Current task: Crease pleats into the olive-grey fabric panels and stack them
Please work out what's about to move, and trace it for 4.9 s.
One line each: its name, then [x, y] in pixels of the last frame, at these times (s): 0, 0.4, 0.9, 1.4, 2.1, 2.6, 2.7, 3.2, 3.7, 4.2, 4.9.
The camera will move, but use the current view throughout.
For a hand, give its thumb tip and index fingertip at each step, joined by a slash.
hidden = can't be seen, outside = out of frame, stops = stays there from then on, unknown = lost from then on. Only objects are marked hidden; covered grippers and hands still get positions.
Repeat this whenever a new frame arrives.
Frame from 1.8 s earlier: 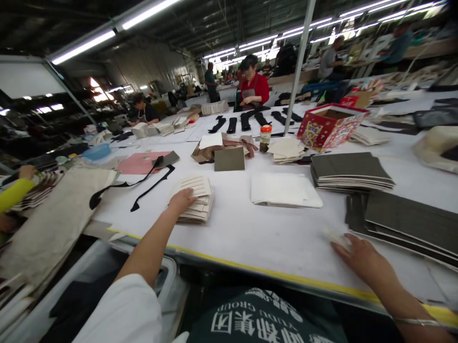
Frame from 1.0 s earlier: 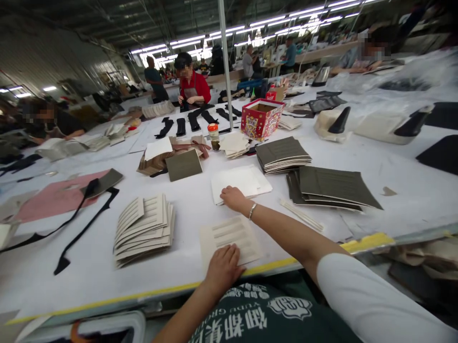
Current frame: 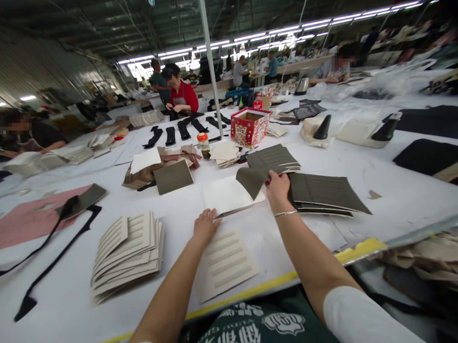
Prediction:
olive-grey fabric panel with white underside: [253, 180] [222, 190] [218, 237] [220, 254] [220, 250] [220, 249] [220, 249] [221, 249] [226, 251] stops
left hand: [219, 219]/[215, 210] [208, 229]/[227, 226] [211, 269]/[209, 263] [210, 275]/[204, 266] [212, 269]/[206, 262] [214, 268]/[207, 262] [213, 268]/[207, 261] [213, 268]/[208, 261] [213, 277]/[210, 276] stops
right hand: [264, 170]/[265, 170] [228, 204]/[224, 204] [251, 249]/[250, 248] [254, 260]/[262, 265] [255, 257]/[258, 260] [256, 256]/[258, 257] [256, 256]/[258, 257] [256, 256]/[258, 257] [255, 259]/[260, 262] stops

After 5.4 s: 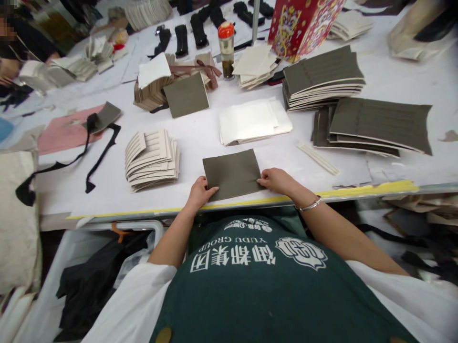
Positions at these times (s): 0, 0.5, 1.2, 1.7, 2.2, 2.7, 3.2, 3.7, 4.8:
left hand: [217, 188]/[216, 188] [217, 190]/[212, 176] [242, 192]/[252, 184] [257, 191]/[263, 185] [258, 188]/[266, 182] [260, 189]/[260, 184] [259, 189]/[263, 185] [264, 190]/[261, 187] [262, 188]/[261, 188]
right hand: [258, 181]/[263, 184] [259, 180]/[262, 184] [259, 179]/[262, 181] [258, 173]/[263, 180] [259, 168]/[262, 173] [262, 173]/[266, 178] [265, 179]/[267, 184] [266, 179]/[267, 185] [268, 178]/[265, 181]

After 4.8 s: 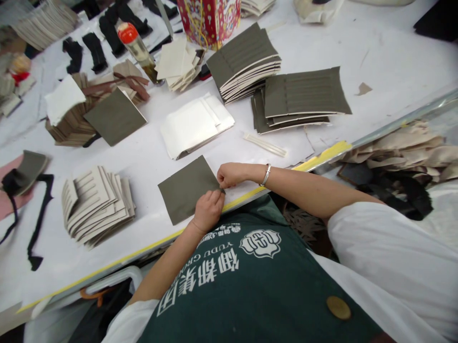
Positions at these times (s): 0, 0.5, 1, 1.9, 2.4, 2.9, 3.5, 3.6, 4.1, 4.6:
left hand: [222, 199]/[223, 197] [221, 204]/[225, 198] [224, 197]/[224, 197] [222, 193]/[222, 196] [220, 193]/[220, 195] [220, 194]/[217, 191] [221, 194]/[218, 188] [221, 194]/[218, 187] [203, 221]/[206, 210] [183, 224]/[183, 217]
right hand: [225, 187]/[224, 189] [225, 187]/[225, 189] [221, 183]/[219, 183] [214, 174]/[213, 174] [211, 168]/[211, 170] [207, 164]/[208, 165] [207, 158]/[207, 159] [207, 157]/[205, 154] [217, 211]/[210, 208] [211, 200]/[206, 199]

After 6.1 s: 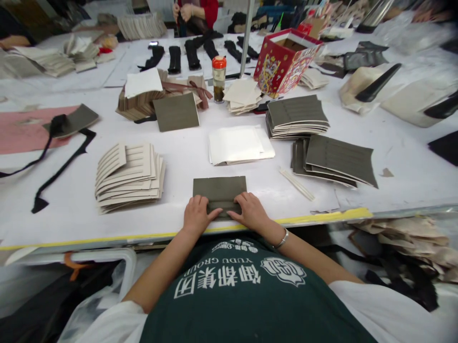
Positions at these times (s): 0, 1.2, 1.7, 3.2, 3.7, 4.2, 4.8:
flat cream creasing tool: [296, 184] [296, 184] [296, 184] [268, 172] [258, 169] [255, 195] [213, 178]
left hand: [220, 210]/[211, 203] [221, 189]/[219, 182] [211, 193]/[210, 181] [217, 215]/[208, 187] [220, 204]/[210, 185] [222, 203]/[212, 184] [205, 203]/[204, 189]
right hand: [229, 212]/[232, 202] [227, 190]/[229, 185] [247, 194]/[240, 184] [267, 176]/[264, 178] [255, 163]/[254, 171] [251, 190]/[252, 195] [210, 178]/[210, 180]

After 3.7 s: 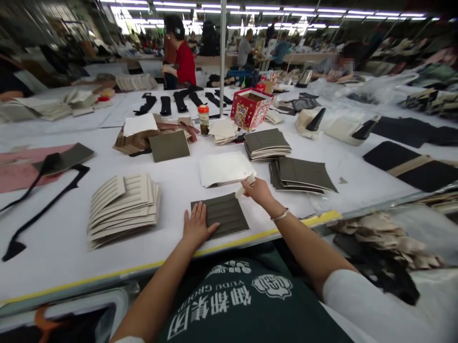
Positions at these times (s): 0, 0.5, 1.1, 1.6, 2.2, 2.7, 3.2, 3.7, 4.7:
olive-grey fabric panel with white underside: [220, 216] [220, 214] [217, 218] [218, 217] [217, 220] [206, 226] [209, 224] stops
flat cream creasing tool: [245, 186] [246, 209] [206, 199] [214, 231] [245, 223] [268, 217] [215, 200] [238, 217] [232, 222]
left hand: [216, 223]/[205, 205] [218, 221]/[206, 205] [201, 223]/[200, 210] [201, 223]/[199, 210] [245, 223]/[234, 207] [219, 264]/[230, 247] unknown
right hand: [241, 181]/[242, 188] [241, 204]/[243, 209] [206, 198]/[206, 199] [212, 230]/[212, 232] unknown

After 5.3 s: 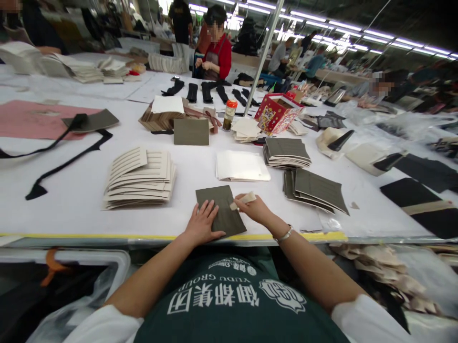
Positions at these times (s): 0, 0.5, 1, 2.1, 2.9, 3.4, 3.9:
flat cream creasing tool: [243, 201] [243, 199] [238, 204] [230, 202] [233, 214] [227, 215] [228, 212]
left hand: [224, 233]/[218, 206] [222, 237]/[215, 207] [225, 232]/[219, 205] [223, 235]/[218, 206] [214, 236]/[210, 204] stops
right hand: [235, 201]/[233, 205] [238, 201]/[238, 208] [235, 208]/[234, 213] [225, 204]/[223, 207] [228, 216]/[228, 223] [222, 214]/[222, 219] [222, 212]/[223, 217]

